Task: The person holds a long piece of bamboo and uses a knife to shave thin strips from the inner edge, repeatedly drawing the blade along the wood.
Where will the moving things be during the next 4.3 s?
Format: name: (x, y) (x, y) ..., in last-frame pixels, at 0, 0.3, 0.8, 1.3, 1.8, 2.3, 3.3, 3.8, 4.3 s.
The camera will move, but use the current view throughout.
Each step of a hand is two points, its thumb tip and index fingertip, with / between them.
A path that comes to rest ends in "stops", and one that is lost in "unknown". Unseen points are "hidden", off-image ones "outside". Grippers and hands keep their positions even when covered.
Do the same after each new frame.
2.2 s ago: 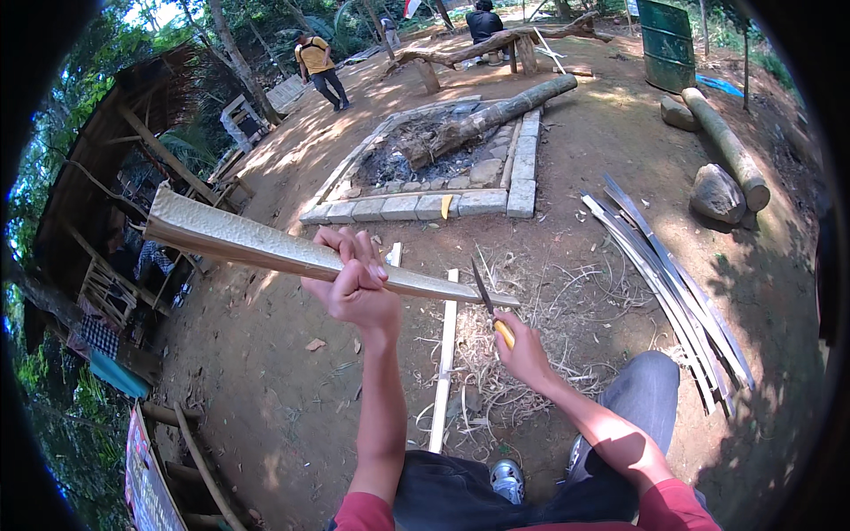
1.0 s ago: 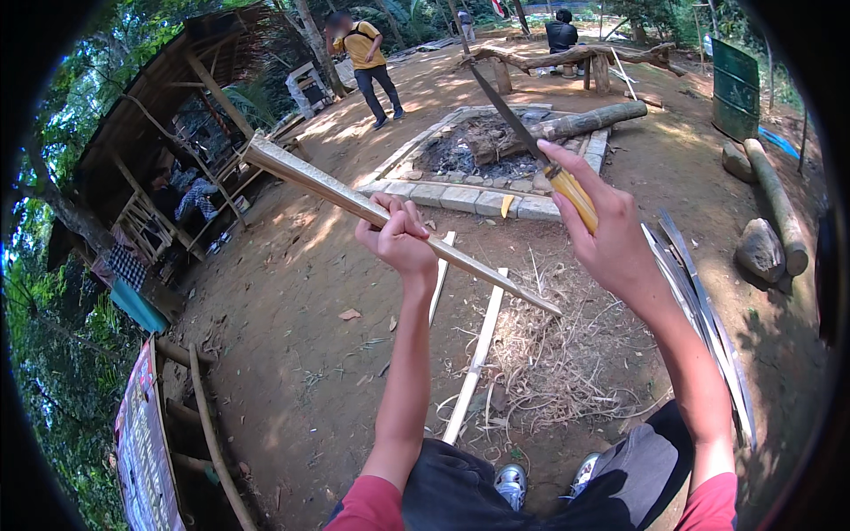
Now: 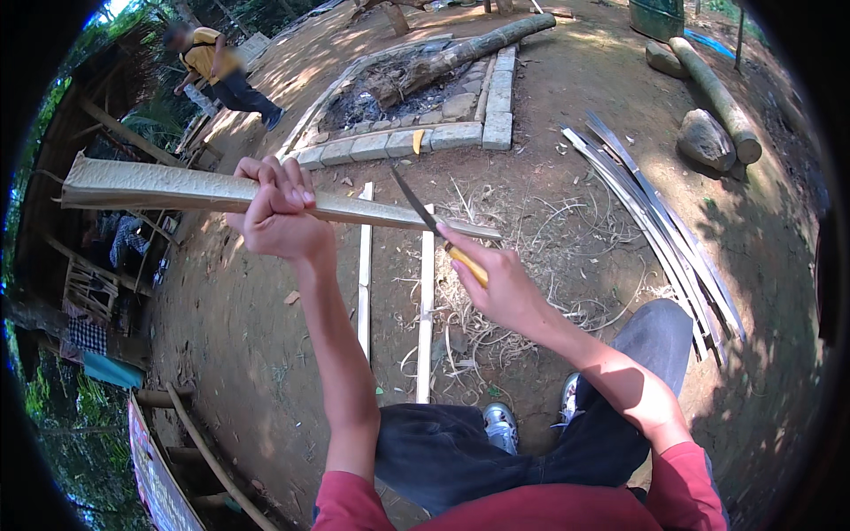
long split bamboo slat: (316, 206) (326, 220) (303, 216) (297, 216) (336, 209) (316, 209) (265, 198) (310, 216) (317, 220)
knife with yellow handle: (442, 240) (431, 237) (418, 235) (439, 200) (442, 172) (428, 232) (445, 245) (478, 249) (459, 241)
left hand: (279, 186)/(268, 189) (276, 223)/(261, 212) (281, 220)/(267, 212) (276, 212)/(263, 208) (278, 200)/(263, 196) (281, 211)/(265, 202) (294, 200)/(282, 196) (245, 208)/(241, 210) (231, 213)/(233, 215)
right hand: (458, 264)/(445, 223) (449, 277)/(435, 235) (447, 274)/(432, 236) (454, 225)/(440, 179) (458, 202)/(437, 160) (449, 272)/(434, 231) (466, 267)/(451, 231) (485, 273)/(476, 252) (470, 270)/(463, 244)

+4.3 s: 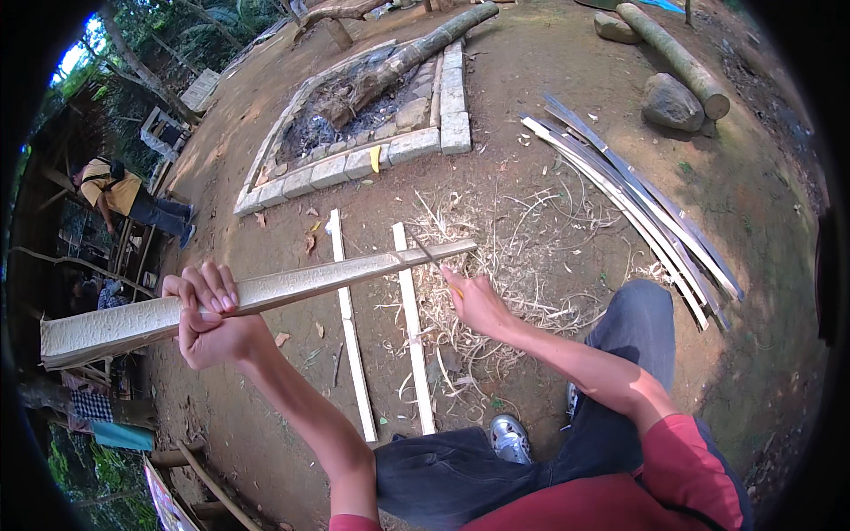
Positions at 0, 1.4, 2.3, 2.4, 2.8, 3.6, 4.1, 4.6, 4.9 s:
long split bamboo slat: (279, 288) (307, 255) (313, 273) (312, 282) (309, 285) (330, 252) stops
knife with yellow handle: (437, 264) (422, 261) (442, 267) (432, 274) (400, 278) (412, 272) (450, 262) (411, 279) (426, 264)
left hand: (189, 300)/(192, 300) (172, 267)/(165, 271) (194, 310)/(190, 311) (197, 318)/(195, 319) (195, 311)/(193, 311) (212, 280)/(195, 274) unknown
right hand: (453, 292)/(441, 266) (443, 299)/(420, 259) (463, 310)/(444, 266) (457, 313)/(435, 266) (439, 321)/(409, 272) (456, 309)/(432, 260) (468, 294)/(450, 252) (453, 317)/(427, 269) (456, 305)/(438, 259)

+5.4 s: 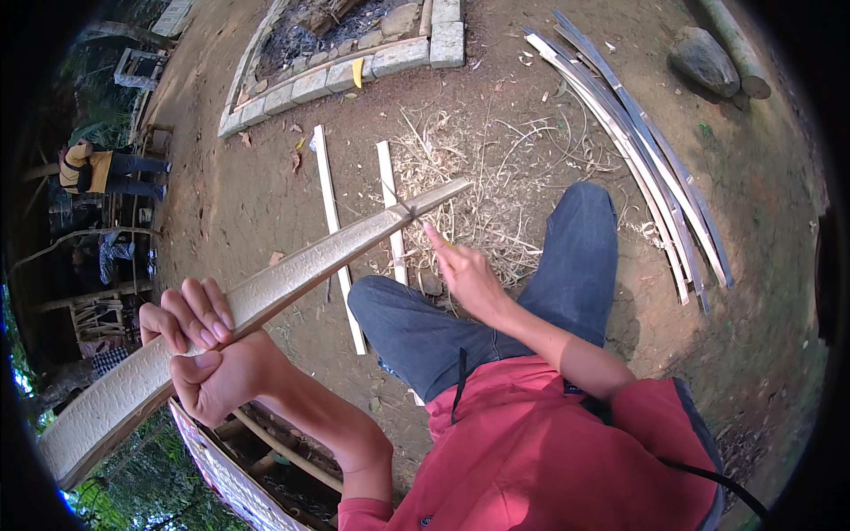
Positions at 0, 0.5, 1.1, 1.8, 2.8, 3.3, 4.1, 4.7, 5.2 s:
long split bamboo slat: (270, 288) (269, 277) (269, 263) (275, 263) (261, 251) (267, 242) (163, 257) (160, 248) (166, 250)
knife with yellow handle: (421, 222) (376, 247) (410, 206) (426, 213) (411, 205) (434, 208) (424, 205) stops
right hand: (435, 263)/(414, 231) (415, 281)/(394, 235) (424, 248)/(411, 210) (439, 248)/(423, 217) (432, 245)/(419, 206) (451, 239)/(448, 217) (446, 228)/(445, 214) (449, 219)/(449, 206) (443, 228)/(442, 209)

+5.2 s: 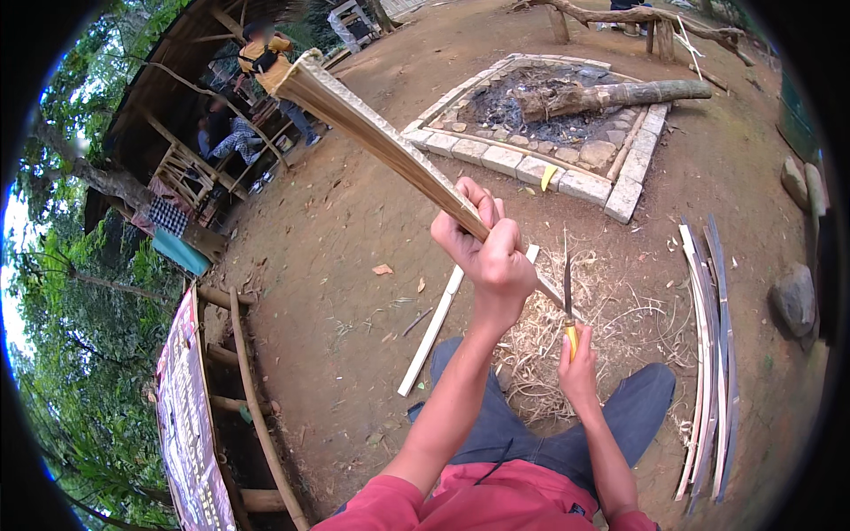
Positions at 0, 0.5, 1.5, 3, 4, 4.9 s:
long split bamboo slat: (462, 210) (473, 262) (518, 263) (522, 261) (534, 243) (533, 236)
left hand: (504, 229)/(489, 236) (450, 240)/(436, 234) (461, 216)/(460, 220) (474, 211)/(468, 211) (488, 175)/(490, 184) (510, 192)/(501, 188)

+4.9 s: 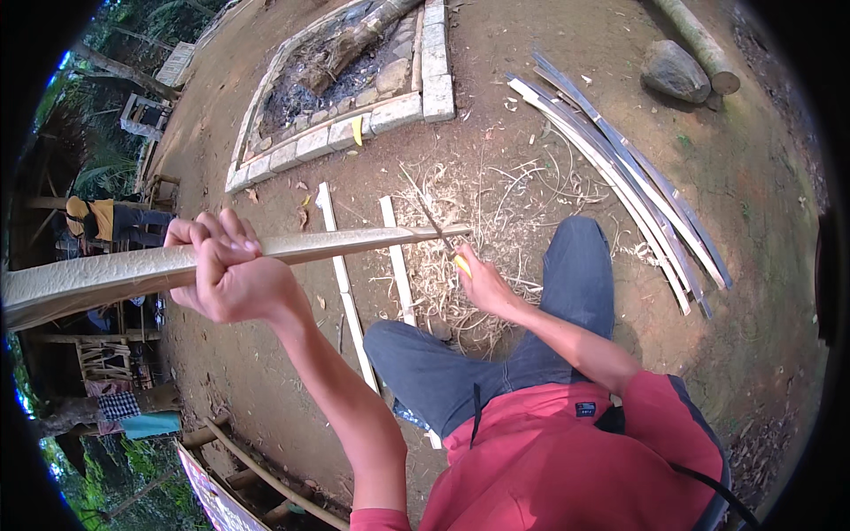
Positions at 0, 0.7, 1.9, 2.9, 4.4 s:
long split bamboo slat: (272, 251) (283, 222) (268, 225) (288, 217) (287, 191)
knife with yellow handle: (449, 247) (466, 245) (467, 236) (460, 230) (457, 218)
left hand: (223, 236)/(207, 246) (237, 198)/(233, 230) (206, 202)/(209, 236) (210, 183)/(216, 215) (192, 150)/(205, 163)
right hand: (461, 261)/(458, 243) (474, 264)/(470, 249) (471, 250)/(469, 234) (466, 253)/(465, 236) (468, 235)/(464, 220)

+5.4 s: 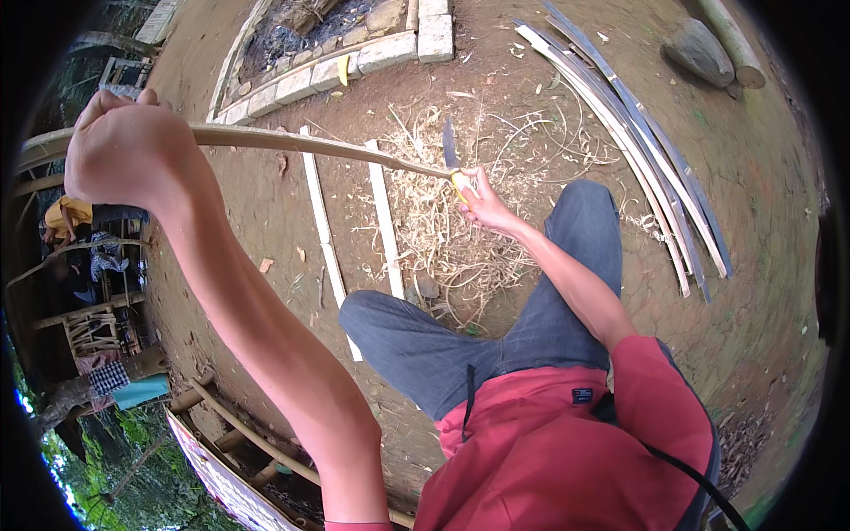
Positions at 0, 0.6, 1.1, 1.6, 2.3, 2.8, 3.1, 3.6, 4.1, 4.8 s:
long split bamboo slat: (236, 137) (254, 99) (264, 96) (262, 85) (274, 68) (270, 76) (258, 83) (222, 130) (211, 119) (201, 197)
knife with yellow handle: (454, 170) (455, 146) (470, 185) (476, 196) (465, 188) (472, 182) (478, 159) (489, 165) (432, 147) (412, 180)
left hand: (120, 98)/(129, 106) (142, 53)/(148, 49) (92, 75)/(104, 61) unknown
right hand: (463, 187)/(463, 179) (468, 179)/(466, 163) (477, 194)/(476, 180) (477, 199)/(476, 187) (470, 204)/(469, 188) (478, 201)/(479, 190) (489, 178)/(492, 164) (496, 191)/(495, 171) (441, 178)/(443, 154) (434, 206)/(431, 179)

